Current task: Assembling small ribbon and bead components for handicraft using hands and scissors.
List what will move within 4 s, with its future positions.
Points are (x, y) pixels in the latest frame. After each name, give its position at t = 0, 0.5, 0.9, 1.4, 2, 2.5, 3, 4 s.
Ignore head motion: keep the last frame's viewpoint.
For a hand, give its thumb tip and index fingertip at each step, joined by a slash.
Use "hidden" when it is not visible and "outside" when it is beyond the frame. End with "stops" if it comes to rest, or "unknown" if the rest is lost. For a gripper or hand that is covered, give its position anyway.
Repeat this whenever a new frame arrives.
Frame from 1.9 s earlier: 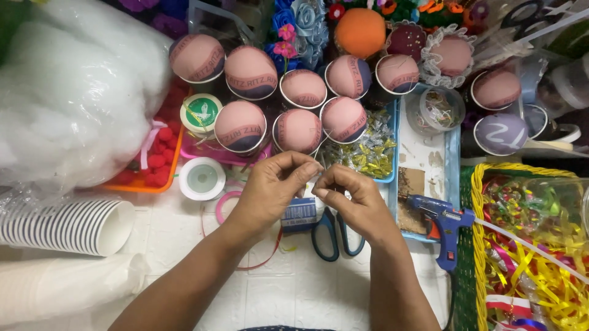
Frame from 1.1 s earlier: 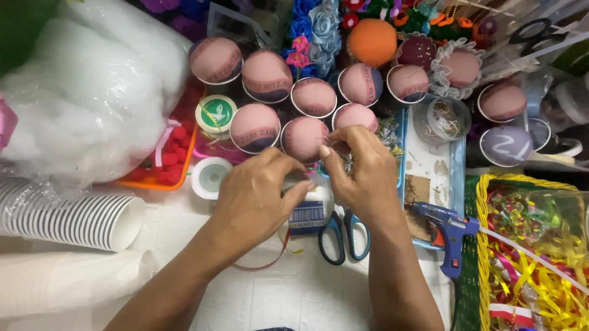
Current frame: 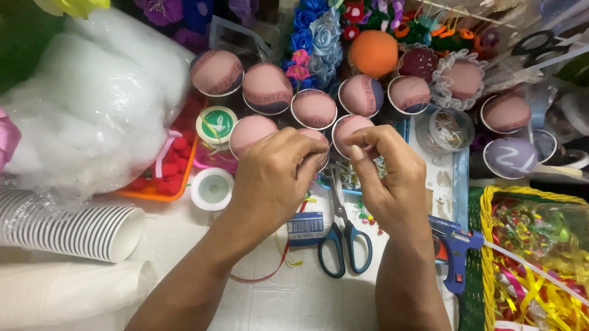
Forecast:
small green thread spool: hidden hidden hidden hidden (287, 203) (287, 203) (283, 206) (346, 187)
sewing needle: hidden (341, 164) (340, 167) (340, 168) (298, 148) (298, 156) (287, 141) (327, 181)
left hand: (324, 152)/(331, 150) (326, 170)/(339, 160) (332, 174)/(336, 168) (332, 175)/(336, 168) (286, 153)/(293, 149) (285, 159)/(293, 159) (273, 151)/(290, 139) (323, 185)/(319, 191)
right hand: (355, 147)/(345, 142) (353, 159)/(349, 164) (362, 161)/(354, 171) (361, 164)/(354, 157) (551, 233)/(564, 228) (300, 209)/(299, 206) (291, 211)/(296, 201) (344, 181)/(340, 166)

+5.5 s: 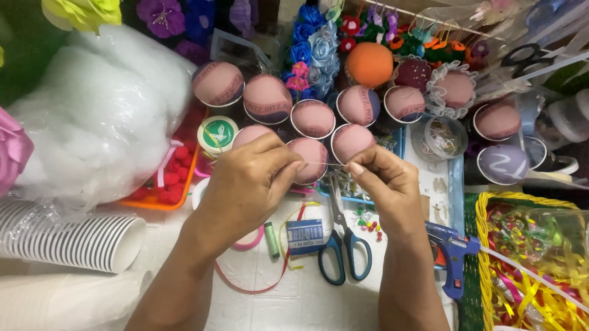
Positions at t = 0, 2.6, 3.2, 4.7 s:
sewing needle: (307, 163) (325, 170) (338, 172) (342, 180)
strand of pale thread: (327, 165) hidden (344, 187) (349, 183)
left hand: (298, 160)/(299, 169) (311, 186)/(326, 171) (346, 215)/(337, 174) (332, 181)/(343, 180)
right hand: (352, 166)/(353, 173) (393, 286)/(388, 302) (355, 186)/(353, 195) (358, 182)/(358, 191)

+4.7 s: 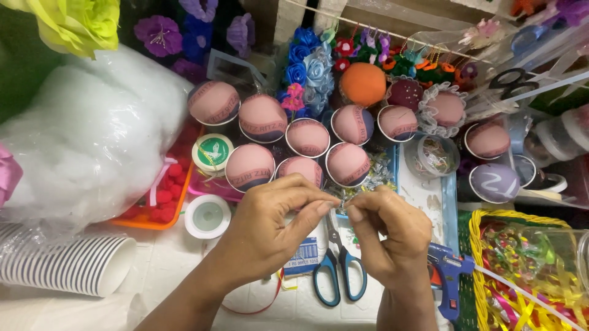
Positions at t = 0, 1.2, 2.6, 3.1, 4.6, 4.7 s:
strand of pale thread: (343, 206) (339, 195) stops
left hand: (327, 205)/(338, 203) (338, 207)/(336, 199) stops
right hand: (352, 205)/(353, 214) (348, 195)/(343, 201) (347, 195)/(343, 202) stops

